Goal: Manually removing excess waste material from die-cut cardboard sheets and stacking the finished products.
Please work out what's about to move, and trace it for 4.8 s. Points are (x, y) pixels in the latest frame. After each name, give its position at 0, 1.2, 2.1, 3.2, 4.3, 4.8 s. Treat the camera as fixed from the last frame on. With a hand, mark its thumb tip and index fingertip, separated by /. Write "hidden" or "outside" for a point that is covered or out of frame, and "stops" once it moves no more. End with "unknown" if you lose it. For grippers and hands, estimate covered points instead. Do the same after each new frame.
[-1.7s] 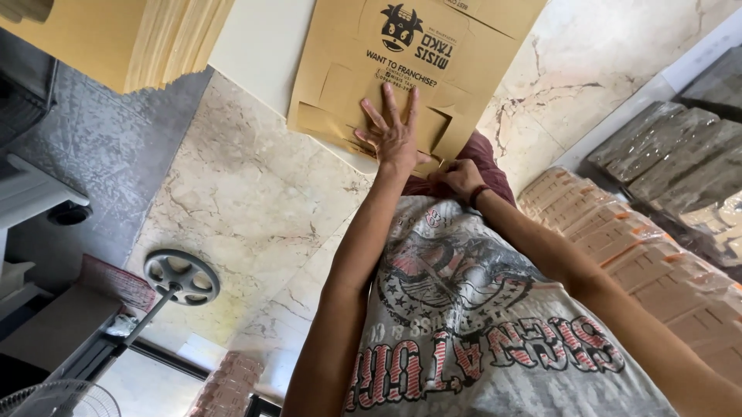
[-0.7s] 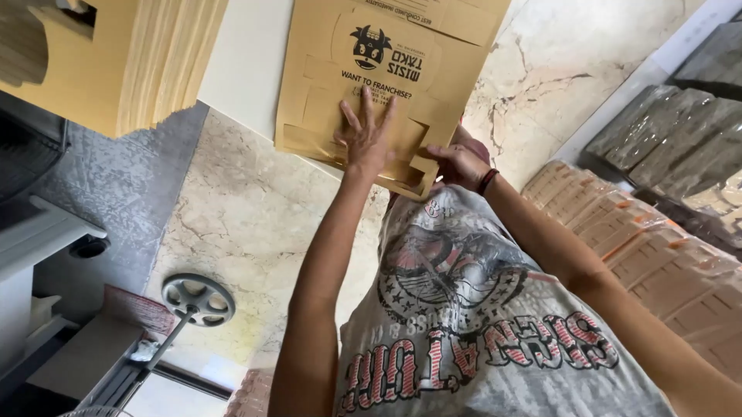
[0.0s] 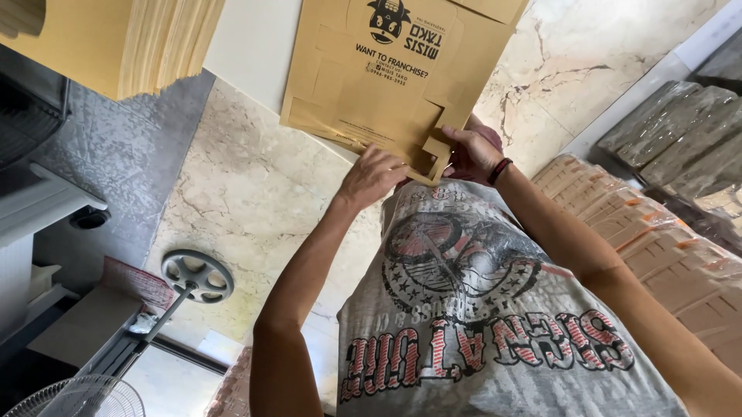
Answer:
die-cut brown cardboard sheets: (397, 60) (394, 62) (399, 64) (402, 51) (407, 32) (405, 32)
left hand: (404, 176)/(410, 169) (447, 159)/(439, 169) (424, 171)/(427, 127) (399, 168)/(404, 153) (453, 86)/(418, 20) (444, 89)/(417, 19)
right hand: (443, 127)/(447, 121) (438, 157)/(440, 153) (420, 178)/(420, 179) (451, 164)/(449, 158) (448, 106)/(467, 81) (446, 106)/(459, 106)

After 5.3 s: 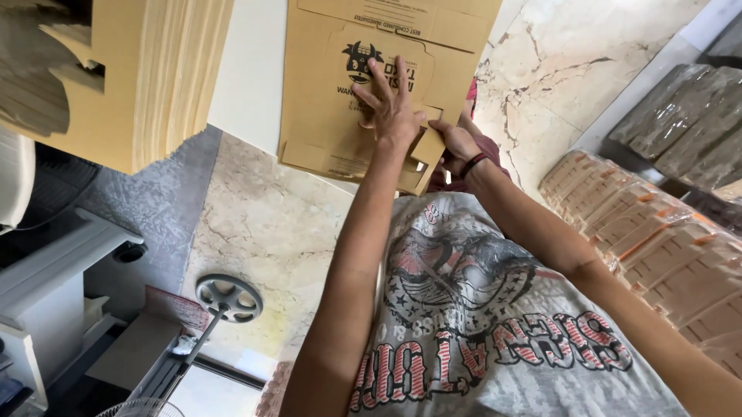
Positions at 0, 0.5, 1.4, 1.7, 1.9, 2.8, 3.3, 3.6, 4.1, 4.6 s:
die-cut brown cardboard sheets: (383, 64) (390, 70) (427, 21) (447, 48) (458, 81) (393, 63) (370, 38) (365, 13) outside (377, 18)
left hand: (418, 116)/(397, 59) (396, 119)/(406, 58) (347, 95)/(318, 87) (410, 146)/(394, 142) (468, 175)/(448, 171) (508, 54)/(506, 48) outside outside outside (457, 0)/outside
right hand: (430, 123)/(426, 126) (438, 122)/(440, 129) (464, 148)/(474, 148) (552, 113)/(554, 103) (585, 68)/(582, 48) outside outside outside outside outside

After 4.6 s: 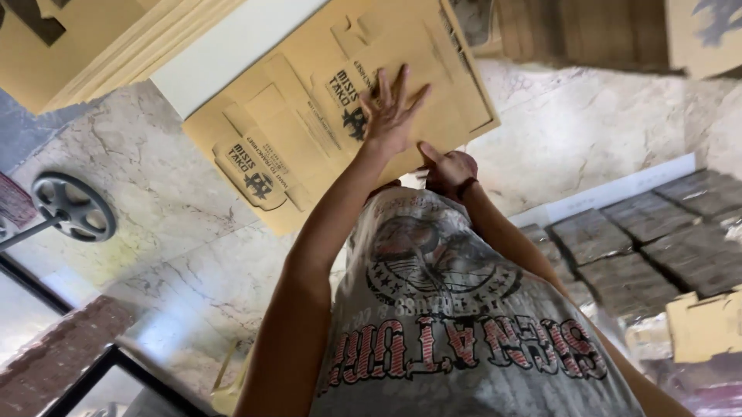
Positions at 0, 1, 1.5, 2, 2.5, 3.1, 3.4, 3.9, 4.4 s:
die-cut brown cardboard sheets: (336, 110) (353, 127) (345, 110) (350, 110) (341, 105) (343, 114) (335, 123) (341, 116) (333, 115)
left hand: (397, 134)/(429, 83) (382, 119)/(436, 117) (384, 113)/(436, 109) (390, 123)/(434, 116) (390, 122)/(423, 107) (350, 114)/(399, 90) (342, 120)/(384, 87) (351, 127)/(386, 88) (470, 155)/(484, 103)
right hand: (426, 144)/(426, 149) (423, 149)/(427, 152) (417, 135)/(422, 152) (417, 143)/(423, 147) (403, 145)/(420, 154) (395, 167)/(389, 162) (377, 165)/(378, 164) (411, 158)/(412, 156) (506, 108)/(505, 113)

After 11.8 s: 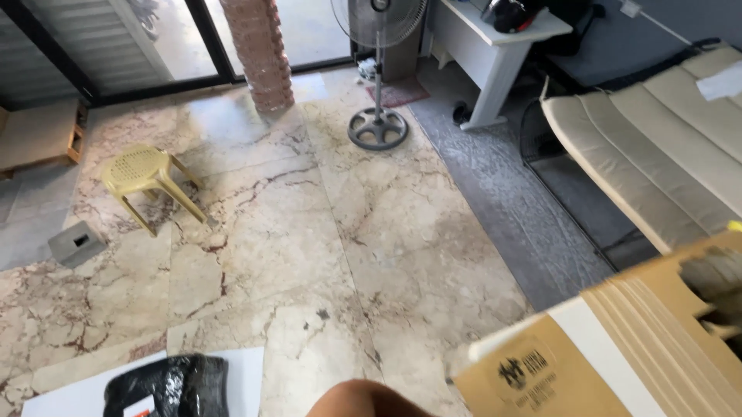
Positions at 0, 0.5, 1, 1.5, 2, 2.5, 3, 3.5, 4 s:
die-cut brown cardboard sheets: (545, 380) (545, 380) (545, 380) (545, 380) outside outside outside outside outside

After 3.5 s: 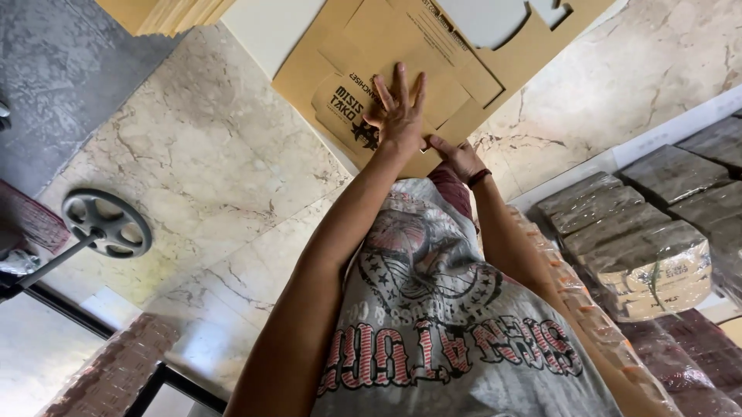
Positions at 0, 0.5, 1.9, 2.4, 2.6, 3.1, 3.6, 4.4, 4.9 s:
die-cut brown cardboard sheets: (429, 64) (438, 60) (433, 21) (470, 18) outside (466, 86) (454, 78) (431, 39) (418, 27)
left hand: (410, 132)/(419, 71) (405, 124)/(426, 68) (363, 154)/(345, 162) (335, 132)/(333, 135) (276, 88)/(265, 81) (354, 145)/(342, 141) (342, 160)/(328, 149) (338, 148)/(315, 154) (394, 31)/outside
right hand: (429, 139)/(424, 142) (431, 140)/(432, 142) outside outside outside outside/(690, 3) outside outside outside

